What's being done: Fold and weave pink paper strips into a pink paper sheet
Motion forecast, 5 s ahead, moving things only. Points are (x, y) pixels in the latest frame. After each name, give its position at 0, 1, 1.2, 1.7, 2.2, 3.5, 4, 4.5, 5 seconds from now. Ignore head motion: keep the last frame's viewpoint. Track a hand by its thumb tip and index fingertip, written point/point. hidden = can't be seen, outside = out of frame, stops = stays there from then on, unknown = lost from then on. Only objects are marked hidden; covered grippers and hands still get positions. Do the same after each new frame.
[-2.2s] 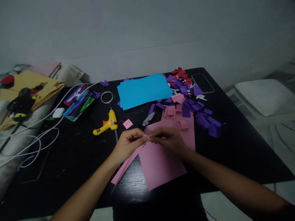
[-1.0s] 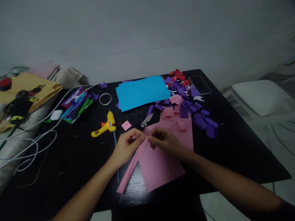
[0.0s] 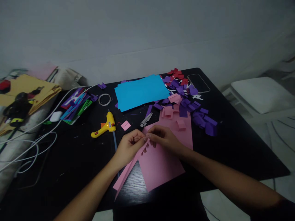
long folded pink paper strip: (132, 163) (137, 151) (142, 141) (145, 139) (146, 123) (146, 147) (155, 162) (158, 163) (162, 164)
left hand: (149, 137)/(146, 142) (149, 138)/(146, 142) (148, 137)/(146, 141) (148, 137)/(145, 140) (130, 123)/(131, 121) (141, 129)/(137, 138) (151, 139)/(146, 148) (150, 141)/(148, 150) (146, 139)/(147, 134)
right hand: (147, 135)/(150, 139) (146, 134)/(152, 138) (149, 129)/(153, 132) (149, 130)/(152, 133) (157, 119)/(158, 121) (144, 145)/(147, 151) (147, 135)/(150, 139) stops

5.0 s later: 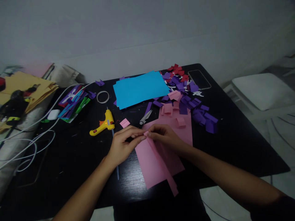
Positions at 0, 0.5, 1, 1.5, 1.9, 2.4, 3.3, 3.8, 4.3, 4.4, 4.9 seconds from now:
long folded pink paper strip: (161, 161) (163, 161) (164, 161) (165, 161) (164, 161) (163, 162) (164, 162) (163, 163) (160, 168) (161, 167) (160, 164)
left hand: (145, 136)/(147, 132) (145, 138)/(148, 135) (144, 138)/(147, 135) (144, 139)/(146, 137) (143, 138)/(146, 136) (144, 138)/(147, 136) (144, 138)/(147, 136) (144, 137)/(142, 140) (144, 137)/(142, 143) stops

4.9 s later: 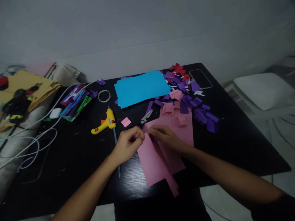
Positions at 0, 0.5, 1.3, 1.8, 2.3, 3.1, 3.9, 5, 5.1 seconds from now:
long folded pink paper strip: (161, 162) (161, 155) (164, 156) (162, 151) (156, 158) (151, 184) (154, 190) (157, 188) (157, 188)
left hand: (144, 135)/(142, 141) (141, 132)/(140, 138) (143, 132)/(142, 138) (141, 130)/(140, 135) (137, 151)/(136, 152) (131, 189)/(136, 186) (145, 195)/(152, 192) stops
right hand: (147, 130)/(154, 139) (145, 135)/(144, 144) (142, 136)/(143, 146) (142, 137)/(144, 146) (151, 158)/(153, 156) (159, 194)/(151, 189) (164, 198)/(156, 195) (169, 188)/(164, 192) (170, 189)/(165, 192)

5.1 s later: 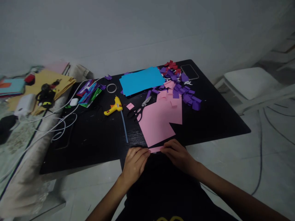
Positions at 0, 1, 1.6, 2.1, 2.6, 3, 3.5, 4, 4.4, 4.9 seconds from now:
left hand: (146, 155)/(152, 152) (148, 155)/(151, 153) (145, 155)/(153, 150) (147, 156)/(155, 151) stops
right hand: (164, 150)/(160, 151) (170, 149)/(164, 148) (170, 149)/(164, 149) (169, 149)/(163, 149) (169, 149)/(163, 147) (172, 147)/(171, 146) (176, 147)/(175, 146) (174, 148)/(169, 147) (180, 148)/(174, 142) (161, 152)/(156, 149)

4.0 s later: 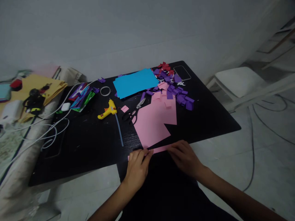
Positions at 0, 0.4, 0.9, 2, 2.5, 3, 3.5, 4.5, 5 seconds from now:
long folded pink paper strip: (154, 150) (154, 151) (153, 152) (150, 152) (149, 153) (146, 154) (145, 154) (153, 152) (153, 154)
left hand: (146, 156)/(153, 150) (146, 157)/(153, 150) (147, 156)/(151, 151) (143, 157)/(148, 150) (143, 156)/(145, 152) (135, 158)/(135, 155) (135, 160)/(134, 154) (145, 159)/(150, 153) (143, 159)/(149, 156)
right hand: (169, 149)/(165, 149) (176, 149)/(170, 143) (158, 154)/(152, 151) (156, 154)/(149, 151) (156, 153)/(152, 151) (156, 152)/(152, 151) (156, 153)/(152, 151) (172, 147)/(171, 145) (174, 147)/(174, 141)

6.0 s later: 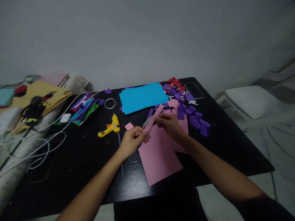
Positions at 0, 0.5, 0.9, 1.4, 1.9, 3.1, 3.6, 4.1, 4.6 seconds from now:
long folded pink paper strip: (152, 122) (148, 132) (148, 132) (147, 136) (150, 136) (146, 131) stops
left hand: (149, 131)/(148, 136) (148, 132)/(150, 136) (151, 134)/(149, 134) (151, 135)/(147, 135) (146, 135)/(146, 128) (146, 133)/(143, 129) (146, 134)/(145, 126) (140, 128)/(139, 128) (136, 126)/(136, 124)
right hand: (154, 118)/(157, 123) (151, 124)/(152, 127) (149, 130)/(149, 128) (148, 131)/(151, 131) (148, 130)/(149, 129) (147, 133)/(149, 128) (148, 132)/(147, 126) (145, 137)/(146, 124) (146, 139)/(146, 120)

